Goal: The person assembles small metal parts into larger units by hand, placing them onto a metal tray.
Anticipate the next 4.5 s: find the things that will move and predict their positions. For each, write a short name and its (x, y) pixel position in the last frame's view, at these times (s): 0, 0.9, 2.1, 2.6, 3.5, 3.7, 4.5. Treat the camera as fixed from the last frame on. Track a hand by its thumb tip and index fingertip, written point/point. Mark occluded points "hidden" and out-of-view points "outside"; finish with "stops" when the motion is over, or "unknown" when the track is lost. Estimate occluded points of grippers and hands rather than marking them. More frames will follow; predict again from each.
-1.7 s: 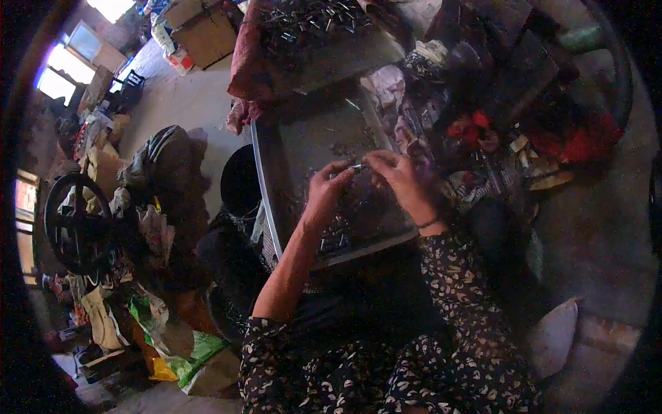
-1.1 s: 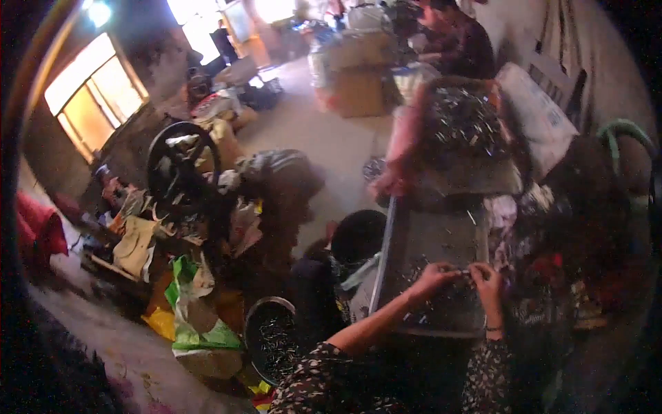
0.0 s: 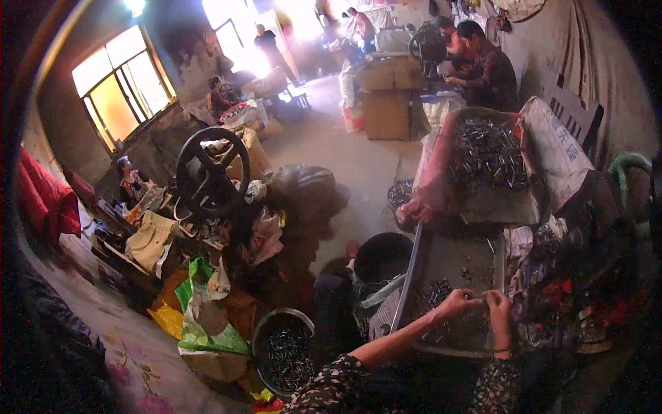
left hand: (479, 301)/(474, 300) (429, 329)/(439, 317) (423, 341)/(443, 328) (425, 340)/(444, 327) (426, 338)/(438, 329) stops

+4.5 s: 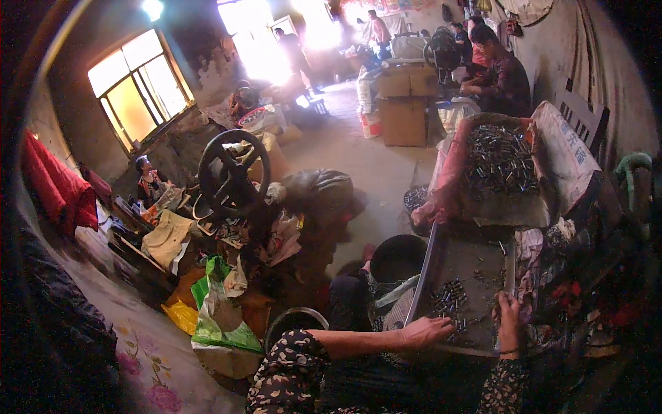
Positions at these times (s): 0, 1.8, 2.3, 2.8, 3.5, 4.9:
left hand: (439, 339)/(445, 329) (441, 341)/(449, 328) (436, 341)/(451, 326) (443, 337)/(449, 327) (479, 307)/(479, 303) (477, 312)/(477, 309)
right hand: (502, 293)/(499, 295) (501, 295)/(497, 298) (499, 294)/(495, 298) (499, 294)/(494, 298) (492, 298)/(490, 299) (573, 303)/(585, 294)

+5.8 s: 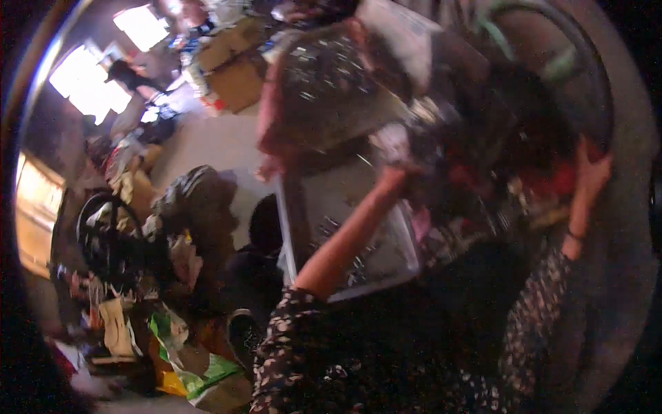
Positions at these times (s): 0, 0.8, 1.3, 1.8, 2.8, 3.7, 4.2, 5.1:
hand press flywheel with green spokes: (545, 78) (545, 89) (530, 75) stops
small shiny metal assembly: (409, 169) (427, 168) (368, 162) (308, 222) hidden hidden hidden hidden
left hand: (418, 168)/(418, 167) (427, 169)/(419, 167) (362, 165)/(371, 162) (308, 209)/(310, 199) (367, 242)/(364, 239) (358, 220)/(361, 217) (357, 218)/(359, 211) (356, 220)/(360, 217)
right hand: (582, 132)/(608, 132) (583, 131)/(606, 130) (519, 139)/(534, 126) (360, 160)/(363, 160) (377, 196)/(379, 186) (373, 201)/(370, 203) (372, 203)/(371, 207) (367, 209)/(369, 208)

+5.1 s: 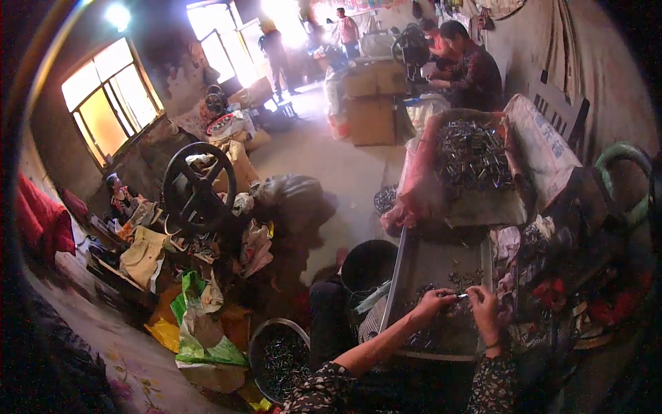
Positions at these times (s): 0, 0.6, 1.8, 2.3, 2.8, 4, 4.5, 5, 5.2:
small shiny metal assembly: (462, 296) (462, 292) (460, 297) (464, 294) (463, 295) (468, 322) (491, 322) (491, 329) (497, 322)
left hand: (455, 296)/(457, 295) (456, 295)/(457, 292) (450, 300)/(451, 296) (457, 295)/(460, 292) (459, 295)/(461, 294) (462, 320)/(469, 321) (491, 325)/(486, 327) (489, 331)/(488, 332) (494, 329)/(499, 323)
right hand: (470, 291)/(471, 291) (471, 287)/(471, 289) (469, 294)/(470, 292) (470, 291)/(472, 290) (471, 288)/(471, 289) (504, 308)/(504, 300) (501, 318)/(498, 318) (583, 340)/(595, 332) unknown

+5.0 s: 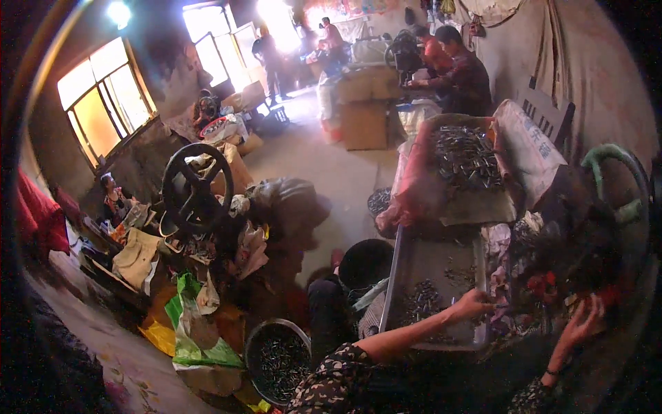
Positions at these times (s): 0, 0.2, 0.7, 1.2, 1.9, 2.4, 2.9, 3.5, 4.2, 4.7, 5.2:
hand press flywheel with green spokes: (617, 217) (617, 217) (612, 218) (602, 212) (605, 218) (600, 216) stops
small shiny metal assembly: (494, 304) (499, 298) (497, 271) (495, 262) (504, 263) (432, 273) hidden hidden hidden hidden hidden
left hand: (492, 306)/(491, 308) (497, 304)/(501, 298) (498, 270)/(498, 274) (491, 256)/(491, 259) (507, 262)/(503, 253) (433, 263)/(436, 263) (424, 289)/(424, 286) (430, 298)/(428, 296) (446, 295)/(445, 295) (444, 288)/(445, 285) (444, 293)/(444, 291)
right hand: (584, 303)/(594, 295) (618, 292)/(632, 288) (624, 262)/(639, 265) (635, 221)/(647, 216) (629, 243)/(644, 240) (457, 301)/(458, 296) (453, 292)/(456, 286) (457, 290)/(457, 283) (460, 291)/(460, 289) (459, 282)/(456, 282) (460, 287)/(459, 288)

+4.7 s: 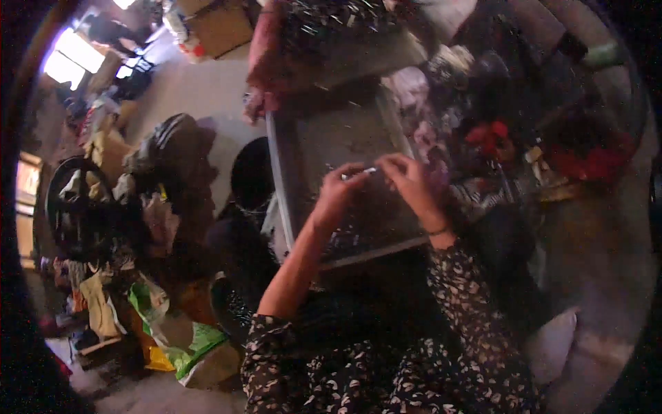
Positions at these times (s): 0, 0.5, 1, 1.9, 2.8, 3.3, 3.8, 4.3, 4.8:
hand press flywheel with green spokes: (590, 60) (590, 60) (590, 60) (590, 60) hidden hidden hidden (569, 73) (572, 83)
small shiny metal assembly: (364, 172) (373, 178) (373, 175) (427, 173) (424, 130) (425, 129) (442, 120) (382, 126) (310, 169)
left hand: (368, 175)/(369, 169) (371, 181)/(370, 177) (372, 183)/(374, 178) (417, 177)/(416, 175) (427, 131)/(424, 131) (428, 129)/(423, 131) (441, 124)/(432, 130) (403, 123)/(409, 126) (302, 172)/(309, 162)
right hand: (386, 163)/(382, 162) (389, 170)/(389, 170) (389, 168)/(387, 167) (588, 186)/(611, 193) unknown

